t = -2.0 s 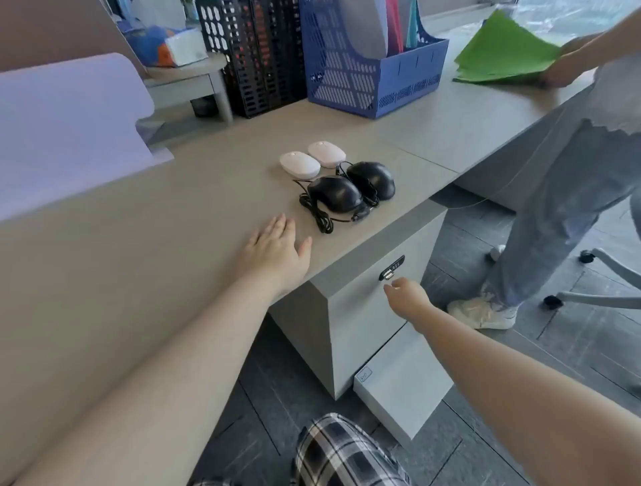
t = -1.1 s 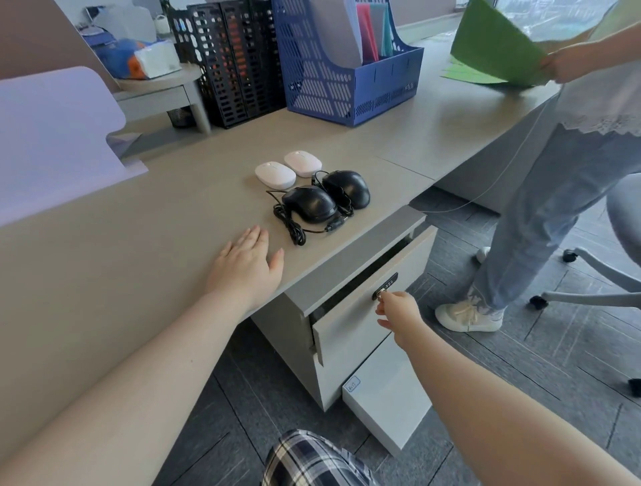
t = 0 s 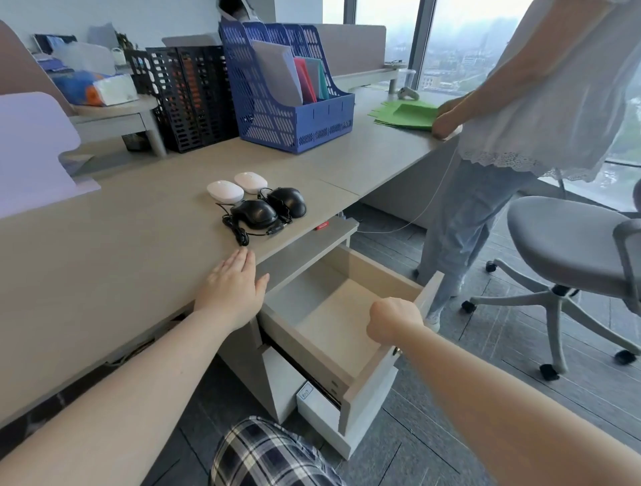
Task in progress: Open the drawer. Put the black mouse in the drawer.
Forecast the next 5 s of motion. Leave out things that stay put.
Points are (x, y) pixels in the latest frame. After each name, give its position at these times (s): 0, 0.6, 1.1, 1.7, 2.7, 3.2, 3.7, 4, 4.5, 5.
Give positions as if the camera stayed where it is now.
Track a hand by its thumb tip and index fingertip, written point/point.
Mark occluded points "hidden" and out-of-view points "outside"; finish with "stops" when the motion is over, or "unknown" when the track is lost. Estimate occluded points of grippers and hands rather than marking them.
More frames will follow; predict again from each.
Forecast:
light wooden cabinet drawer: (348, 324) (364, 346) stops
black wired mouse: (254, 213) (254, 213) (254, 213) (256, 212) (300, 225) (321, 282) (315, 312) (318, 312) (326, 310) (318, 312)
black wired mouse: (286, 202) (286, 202) (286, 202) (282, 198) (341, 220) (361, 270) (344, 298) stops
left hand: (264, 271)/(248, 246) (267, 272)/(252, 246) (261, 242)/(249, 232) (275, 224)/(266, 199) (321, 258)/(317, 230) (342, 305)/(335, 287) (330, 326)/(328, 314) (330, 321)/(324, 299) (330, 306)/(321, 294) (293, 213)/(281, 205)
right hand: (385, 325)/(386, 333) (407, 336)/(403, 343) (354, 286)/(350, 289) (277, 207)/(285, 179) (344, 228)/(343, 209) (364, 274)/(361, 257) (348, 308)/(342, 288) (344, 312)/(341, 288) (347, 291)/(348, 286) (315, 206)/(320, 217)

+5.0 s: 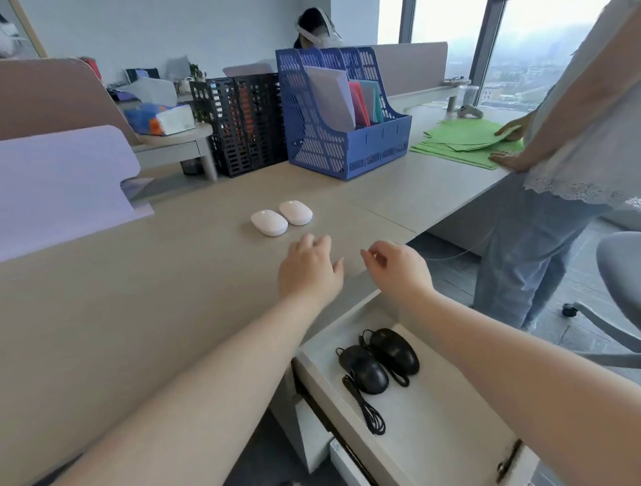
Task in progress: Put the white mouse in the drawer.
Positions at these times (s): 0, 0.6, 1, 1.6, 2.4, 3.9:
white wireless mouse: (268, 222) (271, 222) (275, 224) (316, 265) (412, 386) (414, 409)
white wireless mouse: (295, 211) (294, 211) (297, 212) (338, 247) (441, 347) (428, 393)
left hand: (340, 257)/(326, 245) (290, 231)/(259, 210) (297, 230)/(261, 206) (350, 276)/(293, 237) (447, 410)/(387, 350) (434, 415)/(399, 376)
right hand: (365, 249)/(370, 260) (291, 218)/(302, 206) (293, 215)/(306, 205) (334, 258)/(349, 238) (440, 362)/(448, 351) (435, 385)/(442, 376)

